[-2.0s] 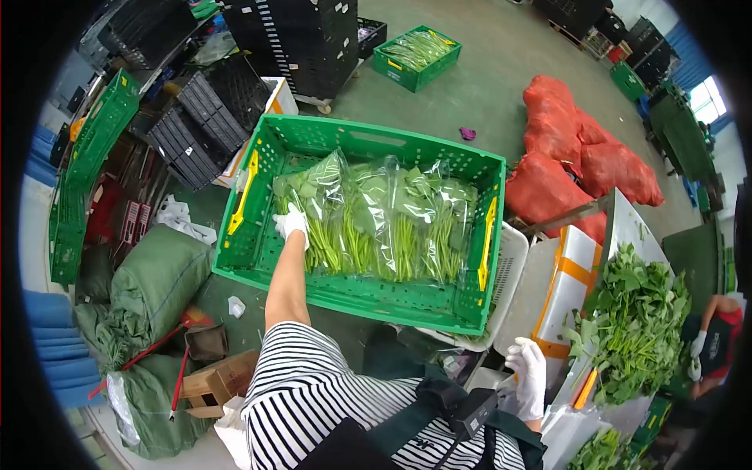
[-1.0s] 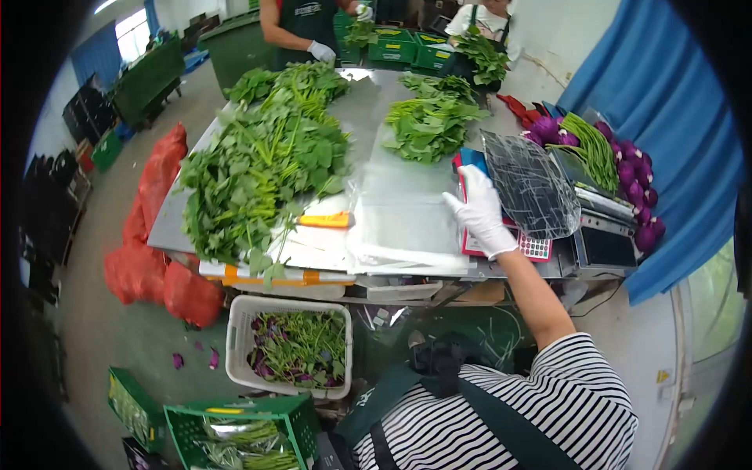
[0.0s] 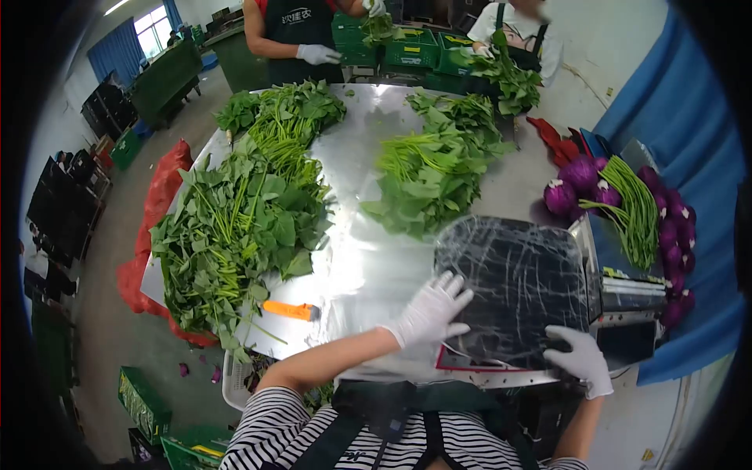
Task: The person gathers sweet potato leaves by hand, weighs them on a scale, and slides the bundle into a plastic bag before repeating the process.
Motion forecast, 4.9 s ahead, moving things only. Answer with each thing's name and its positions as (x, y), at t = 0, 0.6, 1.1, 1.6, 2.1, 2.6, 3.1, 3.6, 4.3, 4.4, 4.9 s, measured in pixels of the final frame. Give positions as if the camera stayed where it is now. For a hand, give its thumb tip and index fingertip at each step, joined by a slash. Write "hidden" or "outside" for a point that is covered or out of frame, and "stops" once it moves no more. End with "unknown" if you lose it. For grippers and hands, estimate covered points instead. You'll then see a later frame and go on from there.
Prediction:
bunch of sweet potato leaves: (421, 200) (421, 200) (417, 192) (398, 178) (395, 188) (400, 196) (398, 221) (395, 217) (367, 175) (365, 174) (368, 192)
left hand: (466, 325)/(469, 289) (372, 165)/(378, 166) (401, 167)/(399, 178) (376, 149)/(385, 150) (373, 160)/(389, 162) (394, 175)/(412, 177) (385, 186)/(399, 184) (380, 187)/(393, 185) (349, 145)/(363, 139) (347, 147)/(361, 141) (352, 156)/(365, 156)
right hand: (547, 352)/(549, 327) (412, 139)/(417, 132) (418, 136)/(426, 132) (406, 143)/(406, 138) (373, 147)/(373, 136) (371, 146)/(372, 155) (378, 138)/(380, 137) (412, 142)/(412, 135) (362, 130)/(364, 127) (352, 142)/(352, 136) (351, 128)/(358, 114)

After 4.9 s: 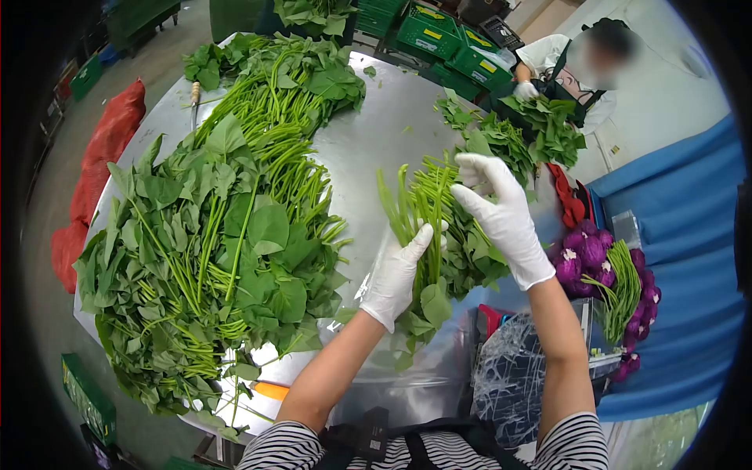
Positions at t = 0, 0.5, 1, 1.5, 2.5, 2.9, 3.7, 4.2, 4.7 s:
bunch of sweet potato leaves: (421, 264) (424, 263) (410, 266) (398, 267) (401, 268) (417, 261) (405, 277) (402, 277) (395, 276)
left hand: (429, 227)/(437, 222) (433, 230)/(434, 227) (406, 219)/(411, 215) (387, 212)/(402, 213) (381, 216)/(400, 212) (435, 223)/(437, 217) (438, 261)/(441, 268) (437, 253)/(445, 253) (431, 246)/(440, 250)
right hand: (454, 192)/(461, 164) (448, 196)/(451, 190) (416, 180)/(421, 177) (406, 186)/(413, 184) (430, 168)/(430, 175) (441, 163)/(438, 170) (487, 211)/(482, 200) (495, 216)/(493, 214) (475, 205)/(479, 194)

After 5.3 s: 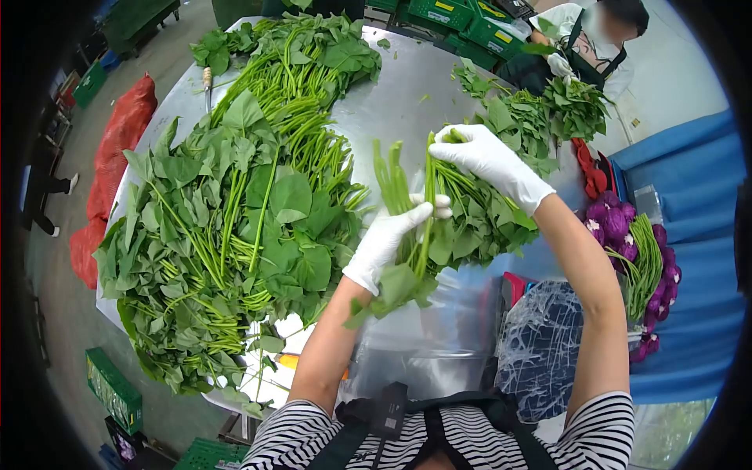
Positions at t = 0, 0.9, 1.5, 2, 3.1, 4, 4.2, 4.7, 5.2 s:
bunch of sweet potato leaves: (405, 235) (392, 223) (433, 245) (437, 243) (435, 239) (442, 243) (426, 238) (412, 235) (402, 222)
left hand: (429, 204)/(441, 201) (369, 173)/(389, 172) (422, 200)/(432, 194) (427, 198)/(435, 192) (429, 199)/(436, 191) (450, 205)/(450, 208) (440, 208)/(440, 211) (418, 195)/(414, 205) (397, 176)/(402, 170)
right hand: (433, 148)/(436, 153) (447, 97)/(458, 55) (481, 178)/(487, 157) (476, 185)/(489, 174) (543, 163)/(534, 171) (465, 227)/(473, 227) (495, 215)/(497, 206) (538, 180)/(530, 170) (459, 178)/(463, 177)

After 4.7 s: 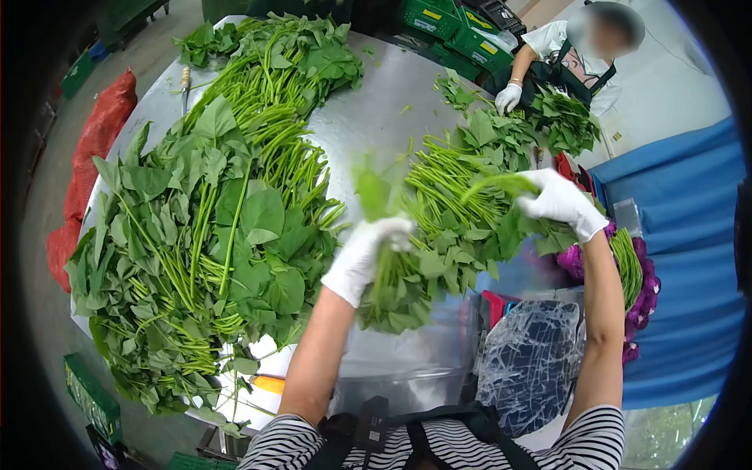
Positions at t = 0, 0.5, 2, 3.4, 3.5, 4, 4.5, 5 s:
bunch of sweet potato leaves: (390, 258) (379, 244) (397, 267) (405, 274) (406, 273) (405, 272) (401, 266) (414, 265)
left hand: (397, 217)/(393, 227) (376, 196)/(381, 188) (387, 221)/(393, 218) (394, 241)/(401, 227) (392, 241)/(399, 229) (391, 241)/(396, 232) (390, 225)/(394, 219) (409, 230)/(420, 221)
right hand: (524, 202)/(516, 191) (442, 200)/(446, 198) (481, 188)/(482, 184) (478, 179)/(478, 177) (459, 188)/(462, 184) (461, 154)/(460, 156) (480, 159)/(467, 159) (457, 205)/(445, 209)

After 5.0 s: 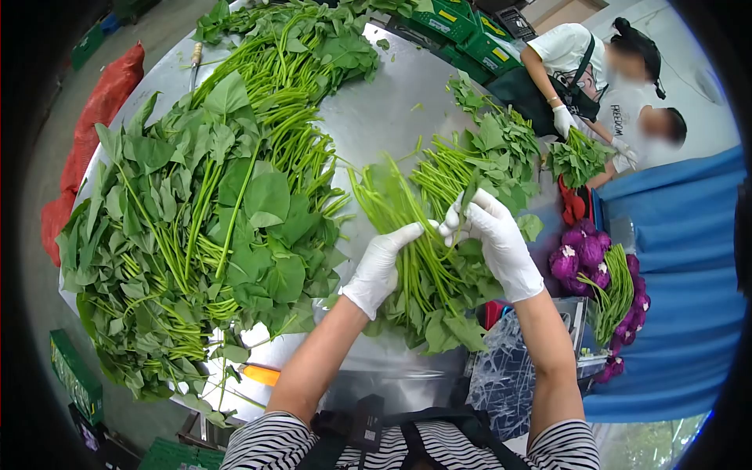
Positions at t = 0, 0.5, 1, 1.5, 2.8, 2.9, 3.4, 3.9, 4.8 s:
bunch of sweet potato leaves: (421, 261) (419, 260) (406, 261) (413, 262) (421, 273) (422, 273) (424, 274) (420, 272) (434, 293)
left hand: (417, 226)/(428, 218) (413, 226)/(421, 219) (391, 216)/(397, 213) (399, 220)/(404, 214) (426, 243)/(431, 243) (429, 247)/(433, 243) (425, 244)/(428, 235) (424, 250)/(421, 222) (434, 267)/(434, 248)
right hand: (470, 205)/(457, 208) (471, 183)/(461, 186) (537, 173)/(499, 177) (454, 232)/(454, 203) (485, 116)/(497, 96) (462, 118)/(482, 83) (420, 210)/(422, 211) (412, 211)/(417, 202) (394, 192)/(384, 184)

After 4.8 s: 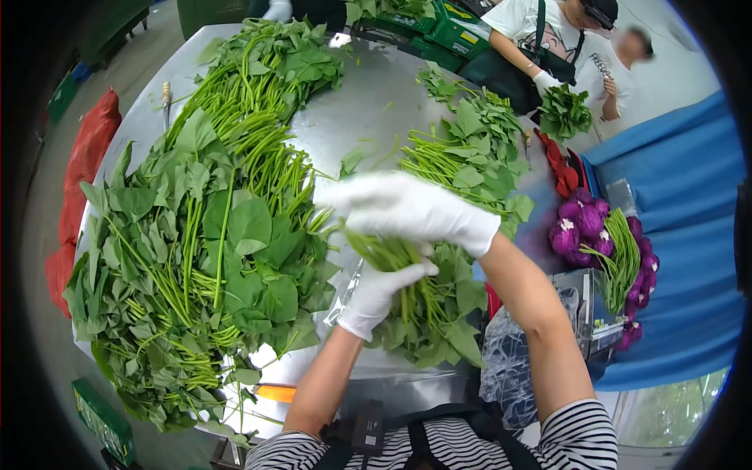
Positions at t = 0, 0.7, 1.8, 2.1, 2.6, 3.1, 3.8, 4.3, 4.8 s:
bunch of sweet potato leaves: (421, 294) (401, 315) (393, 320) (395, 317) (401, 316) (392, 319) (403, 315) (418, 332) (344, 401)
handful of sweet potato leaves: hidden (427, 221) (424, 235) (427, 234) (428, 215) (438, 220) (514, 222) (570, 367) (642, 456)
left hand: (419, 266)/(417, 248) (384, 287)/(393, 270) (384, 292)/(393, 275) (382, 289)/(392, 271) (390, 289)/(397, 272) (384, 290)/(392, 274) (397, 280)/(405, 253) (423, 288)/(432, 259) (371, 398)/(352, 332)
right hand: (362, 201)/(353, 194) (436, 189)/(444, 174) (389, 233)/(416, 214) (398, 234)/(421, 215) (412, 195)/(430, 181) (424, 204)/(430, 185) (519, 173)/(515, 165) (547, 283)/(543, 252) (537, 285)/(558, 257)

